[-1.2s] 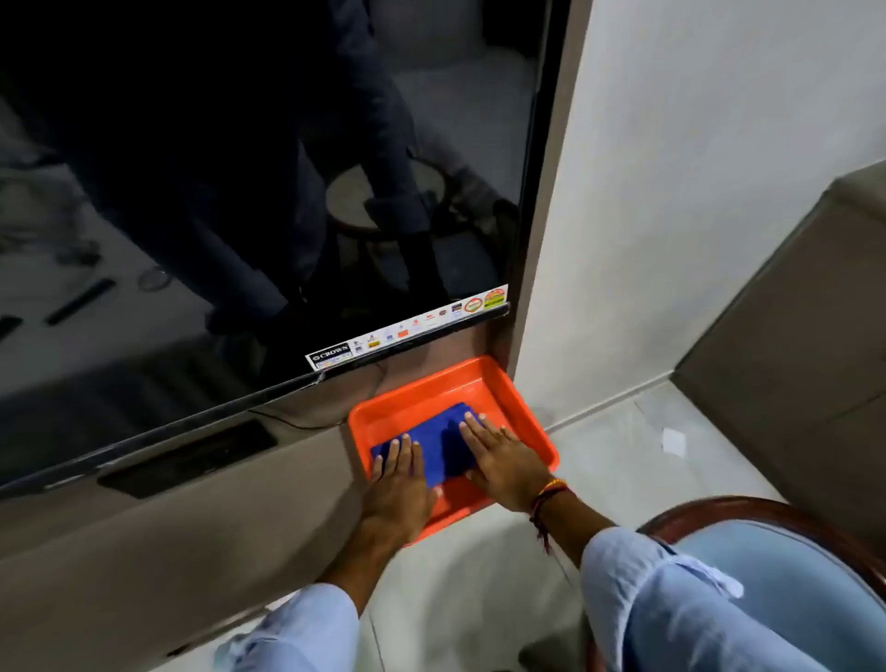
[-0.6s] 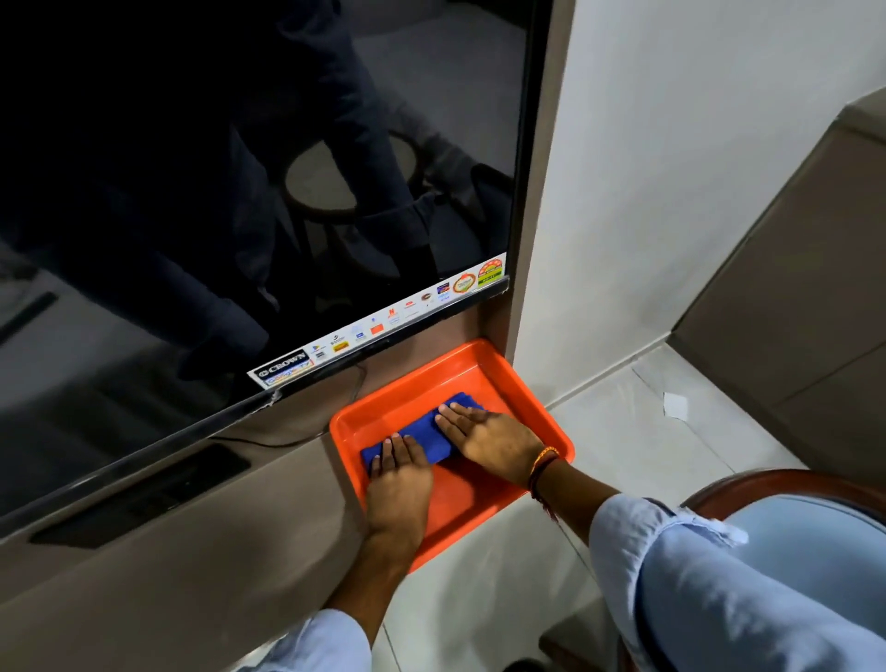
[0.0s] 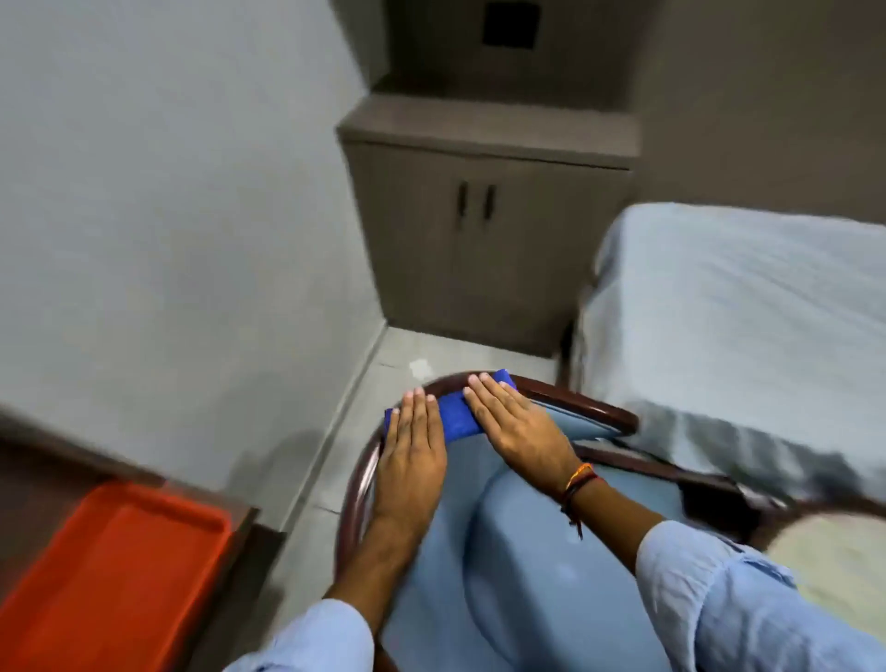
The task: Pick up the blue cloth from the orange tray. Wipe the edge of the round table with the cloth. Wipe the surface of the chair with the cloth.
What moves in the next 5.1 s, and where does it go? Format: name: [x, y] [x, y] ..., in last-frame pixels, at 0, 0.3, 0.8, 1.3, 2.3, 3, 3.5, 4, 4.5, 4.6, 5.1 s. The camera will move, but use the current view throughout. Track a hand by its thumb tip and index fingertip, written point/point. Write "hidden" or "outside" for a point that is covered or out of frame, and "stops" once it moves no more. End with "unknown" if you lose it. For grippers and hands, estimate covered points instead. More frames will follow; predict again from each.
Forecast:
blue cloth: [451, 413] [693, 530] [835, 619] [808, 631] [780, 649] [779, 619] [588, 541] [625, 611] [543, 548] [540, 579] [455, 484]
left hand: [416, 445]/[421, 412] [655, 539]/[653, 518] [786, 600]/[819, 580] [664, 444]/[651, 405] [653, 437]/[625, 395] [642, 436]/[635, 397] [546, 409]/[544, 374] [545, 410]/[544, 374] [545, 416]/[545, 374] [536, 418]/[537, 375] [414, 460]/[408, 414]
right hand: [499, 413]/[478, 387] [750, 566]/[725, 535] outside/[846, 649] [783, 605]/[784, 575] [749, 617]/[760, 590] [758, 597]/[769, 573] [559, 530]/[568, 502] [601, 621]/[606, 585] [519, 557]/[517, 524] [515, 594]/[510, 560] [451, 467]/[473, 451]

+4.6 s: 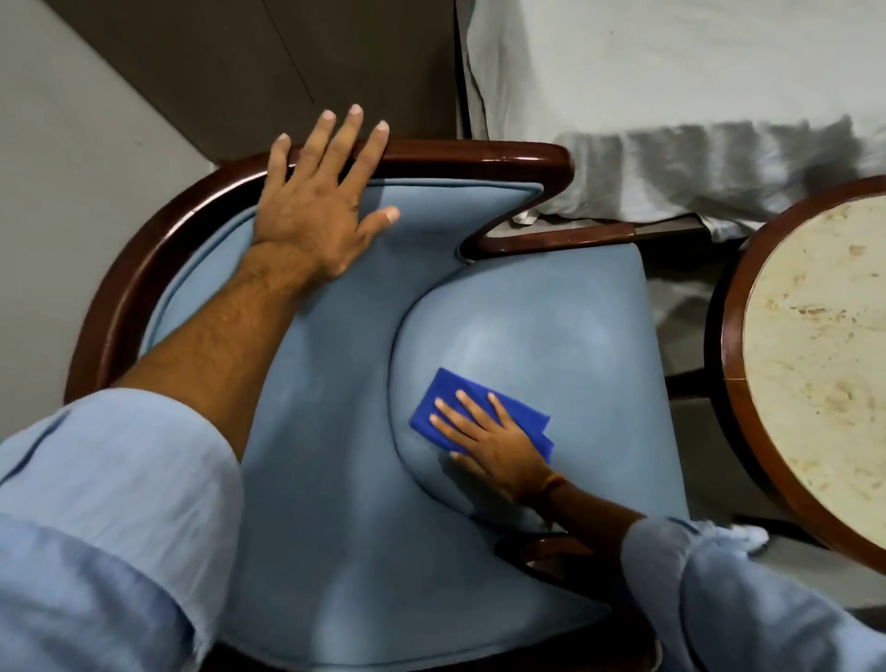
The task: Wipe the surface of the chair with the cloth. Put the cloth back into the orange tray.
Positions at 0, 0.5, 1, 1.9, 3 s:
blue cloth: [482, 421] [311, 359] [344, 419] [131, 632] outside
left hand: [393, 206]/[372, 124] [180, 360]/[131, 282] [178, 355]/[128, 281] [115, 480]/[107, 511] outside
right hand: [455, 450]/[439, 414] [291, 339]/[325, 300] [327, 401]/[350, 368] [97, 635]/[104, 500] outside

